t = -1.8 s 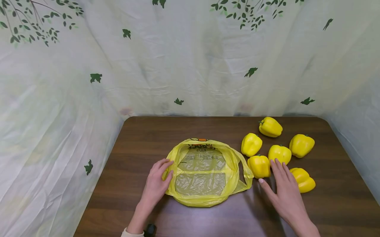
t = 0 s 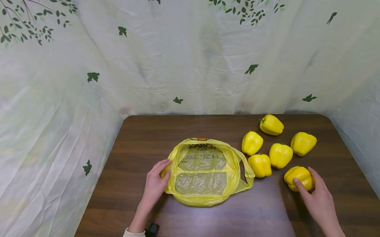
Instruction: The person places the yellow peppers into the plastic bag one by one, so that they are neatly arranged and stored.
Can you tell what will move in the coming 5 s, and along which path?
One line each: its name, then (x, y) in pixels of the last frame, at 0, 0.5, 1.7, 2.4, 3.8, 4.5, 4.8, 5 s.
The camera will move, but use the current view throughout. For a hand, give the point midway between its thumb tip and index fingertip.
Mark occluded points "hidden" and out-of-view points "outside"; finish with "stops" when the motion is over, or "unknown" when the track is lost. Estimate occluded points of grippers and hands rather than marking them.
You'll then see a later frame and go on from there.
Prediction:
yellow bell pepper: (299, 178) (298, 178) (299, 180) (290, 170) (246, 166) (230, 164) (223, 162) (219, 162)
right hand: (298, 172) (299, 173) (299, 177) (289, 166) (243, 163) (225, 161) (218, 160) (214, 160)

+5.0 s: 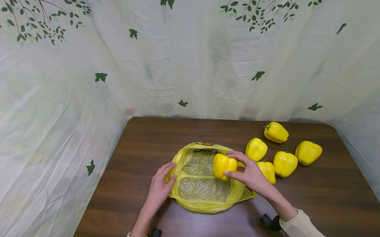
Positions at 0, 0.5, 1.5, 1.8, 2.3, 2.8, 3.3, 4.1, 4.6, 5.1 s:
yellow bell pepper: (225, 167) (218, 167) (204, 163) (200, 162) (197, 161) (193, 160) stops
right hand: (219, 165) (212, 165) (198, 159) (195, 158) (193, 157) (193, 157) (193, 155) (196, 159) (202, 162) (214, 166)

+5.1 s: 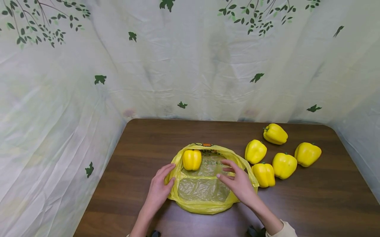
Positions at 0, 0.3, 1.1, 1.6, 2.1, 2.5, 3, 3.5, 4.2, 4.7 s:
yellow bell pepper: (263, 175) (263, 175) (263, 175) (263, 175) (264, 175) (264, 175) (263, 174) (264, 176) (264, 172) (255, 169)
right hand: (213, 168) (220, 170) (242, 172) (255, 172) (261, 171) (260, 170) (259, 170) (259, 172) (259, 168) (251, 166)

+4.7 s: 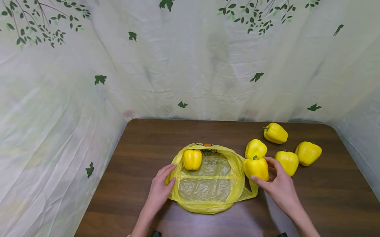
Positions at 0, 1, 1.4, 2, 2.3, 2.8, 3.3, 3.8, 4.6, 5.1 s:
yellow bell pepper: (256, 169) (234, 166) (228, 166) (224, 166) (221, 165) (219, 163) (215, 161) (211, 160) stops
right hand: (252, 165) (230, 164) (224, 163) (220, 162) (218, 160) (216, 158) (212, 156) (210, 155) (209, 157) (212, 158)

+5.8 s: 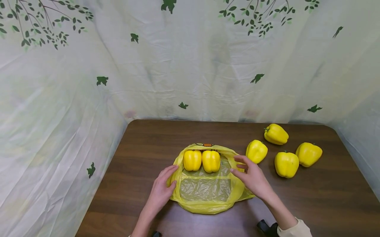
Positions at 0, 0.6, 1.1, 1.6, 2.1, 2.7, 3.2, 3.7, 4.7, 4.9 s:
yellow bell pepper: (287, 165) (287, 165) (287, 165) (287, 165) (287, 165) (286, 162) (285, 163) (284, 163) (266, 164) (261, 163)
right hand: (226, 163) (242, 166) (259, 168) (281, 166) (288, 160) (286, 157) (284, 158) (285, 159) (266, 156) (260, 155)

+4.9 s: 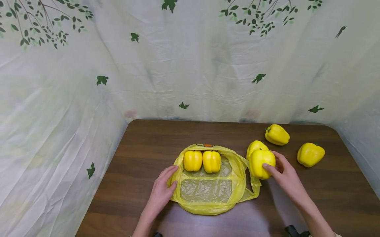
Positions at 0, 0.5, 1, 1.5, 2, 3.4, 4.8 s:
yellow bell pepper: (262, 164) (250, 166) (240, 168) (235, 169) (231, 171) (230, 165) (230, 165)
right hand: (261, 156) (247, 158) (237, 160) (231, 161) (228, 161) (227, 158) (231, 158)

